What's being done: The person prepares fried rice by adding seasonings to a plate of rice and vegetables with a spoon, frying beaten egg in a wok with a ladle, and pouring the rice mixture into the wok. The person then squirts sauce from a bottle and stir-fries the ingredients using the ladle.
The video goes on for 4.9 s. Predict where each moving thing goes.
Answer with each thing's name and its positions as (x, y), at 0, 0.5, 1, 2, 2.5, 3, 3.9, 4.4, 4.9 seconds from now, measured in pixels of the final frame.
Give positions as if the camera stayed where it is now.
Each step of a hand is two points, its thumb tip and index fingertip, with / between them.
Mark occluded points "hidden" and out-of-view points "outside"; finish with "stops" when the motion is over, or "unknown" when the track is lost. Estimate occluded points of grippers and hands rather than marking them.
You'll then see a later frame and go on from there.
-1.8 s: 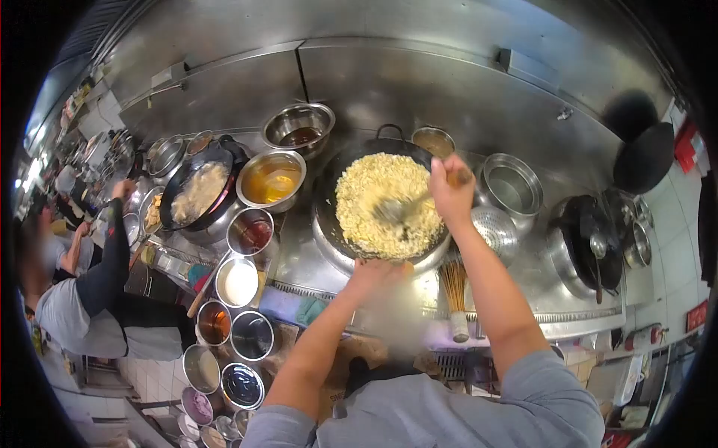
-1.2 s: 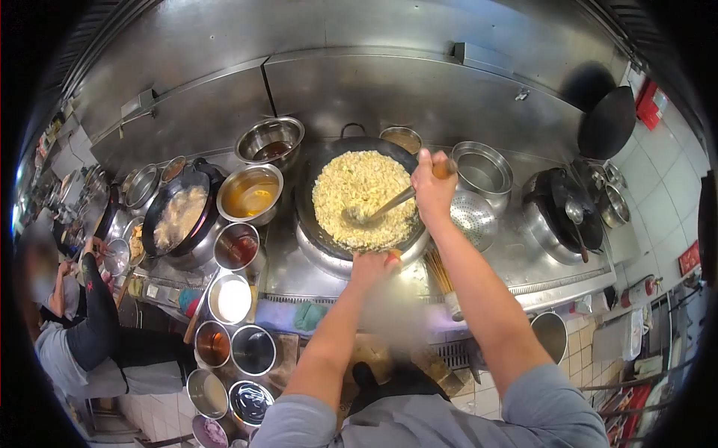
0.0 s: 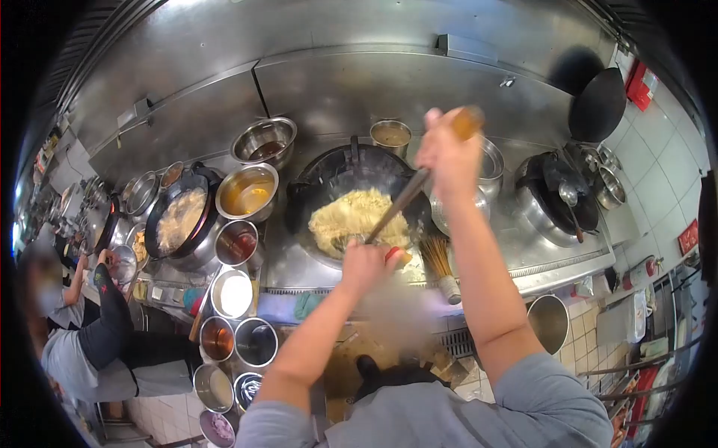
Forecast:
black wok with fried rice: (359, 211) (353, 212) (358, 213) (361, 228) (358, 220) (349, 186) stops
steel ladle with wooden handle: (395, 208) (372, 216) (378, 213) (407, 205) (374, 171) (374, 173) (380, 183) (401, 160) (374, 164)
left hand: (401, 256)/(387, 263) (402, 262)/(388, 266) (406, 282)/(391, 285) (400, 312)/(393, 308) (411, 296)/(402, 284) (392, 246)/(380, 242) (386, 246)/(378, 251) (390, 249)/(372, 253) (397, 250)/(379, 251)
right hand: (430, 114)/(441, 129) (408, 133)/(418, 146) (400, 153)/(414, 164) (428, 163)/(441, 172) (426, 89)/(430, 106) (381, 122)/(386, 132) (389, 155)/(400, 168) (441, 95)/(443, 107) (365, 95)/(373, 105)

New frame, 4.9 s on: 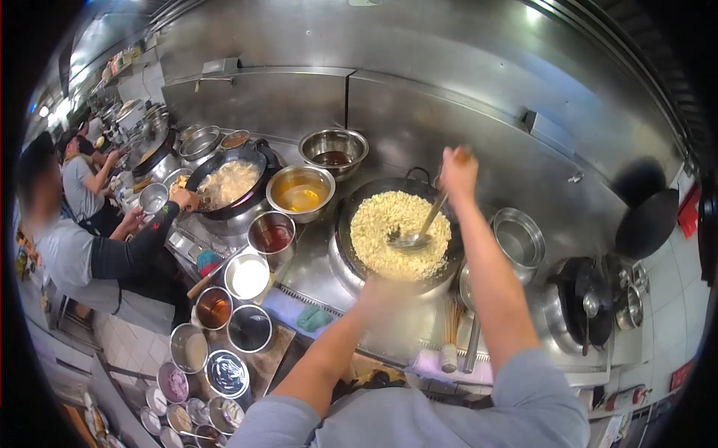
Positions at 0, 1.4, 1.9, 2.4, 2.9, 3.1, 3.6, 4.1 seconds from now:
steel ladle with wooden handle: (430, 218) (459, 216) (434, 217) (421, 203) (432, 227) (423, 232) (409, 262) (421, 265)
left hand: (418, 305)/(401, 299) (409, 299)/(395, 295) (409, 303)/(393, 298) (409, 300)/(392, 294) stops
right hand: (447, 150)/(450, 163) (500, 176)/(494, 191) (447, 137)/(448, 148) (438, 150)/(441, 164) (453, 163)/(458, 180) (433, 222)/(439, 233) (427, 325)/(415, 324) (438, 317)/(443, 297)

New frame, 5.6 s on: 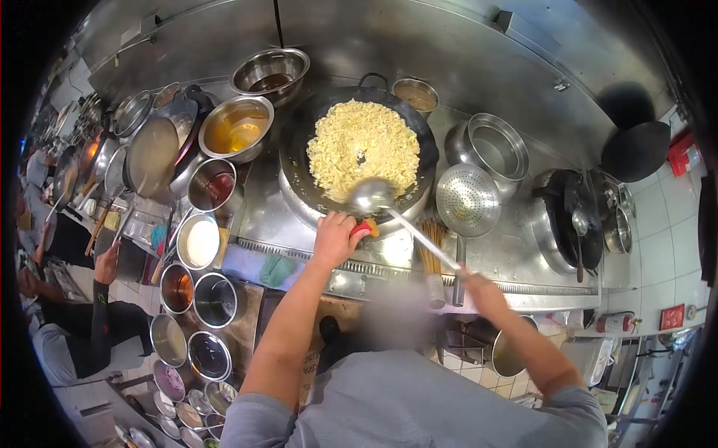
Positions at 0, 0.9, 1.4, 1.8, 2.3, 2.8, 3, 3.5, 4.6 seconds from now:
black wok with fried rice: (363, 152) (359, 153) (348, 193) (346, 209) (349, 178) (357, 156) (353, 154) (360, 151) (353, 193)
steel ladle with wooden handle: (414, 232) (367, 183) (443, 303) (376, 209) (393, 249) (436, 236) (423, 180) (414, 184) (380, 216)
left hand: (367, 232)/(353, 227) (363, 230)/(354, 227) (389, 283)/(371, 278) (382, 298)/(370, 293) (384, 248)/(370, 244) (367, 232)/(357, 227) (368, 237)/(358, 230) (359, 231)/(346, 228) (383, 303)/(374, 293)
right hand: (466, 287)/(458, 266) (391, 234)/(392, 214) (512, 380)/(505, 336) (412, 283)/(412, 247) (451, 307)/(433, 273) (479, 301)/(477, 279) (454, 236)/(453, 215) (442, 235)/(442, 221) (422, 288)/(417, 254)

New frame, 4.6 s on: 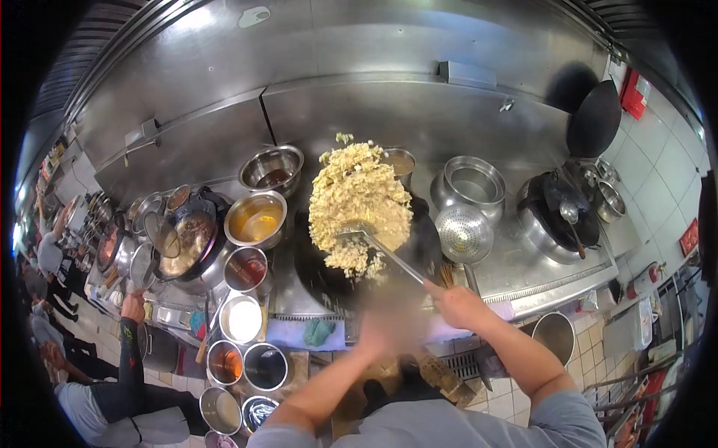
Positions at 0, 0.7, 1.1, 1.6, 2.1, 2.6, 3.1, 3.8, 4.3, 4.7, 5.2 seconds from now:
black wok with fried rice: (368, 246) (364, 242) (361, 221) (362, 217) (361, 218) (368, 218) (368, 219) (365, 225) (367, 242) (364, 233) (366, 247)
steel ladle with wooden handle: (393, 256) (391, 237) (451, 137) (395, 221) (377, 244) (407, 233) (359, 241) (399, 263) (421, 277) (414, 275) (388, 253)
left hand: (414, 324)/(405, 320) (415, 307)/(405, 306) (390, 278)/(380, 278) (389, 281)/(378, 281) (386, 276)/(376, 276) (385, 277)/(376, 279) (383, 279)/(373, 279) (388, 278)/(382, 276) (412, 286)/(402, 288) (403, 295)/(393, 298) (399, 326)/(398, 318)
right hand: (440, 301)/(429, 277) (448, 283)/(434, 264) (552, 246)/(539, 210) (425, 247)/(425, 238) (414, 288)/(408, 272) (433, 282)/(436, 267) (398, 288)/(389, 263) (444, 299)/(438, 275) (486, 314)/(463, 289) (466, 316)/(449, 291) (443, 306)/(429, 286)

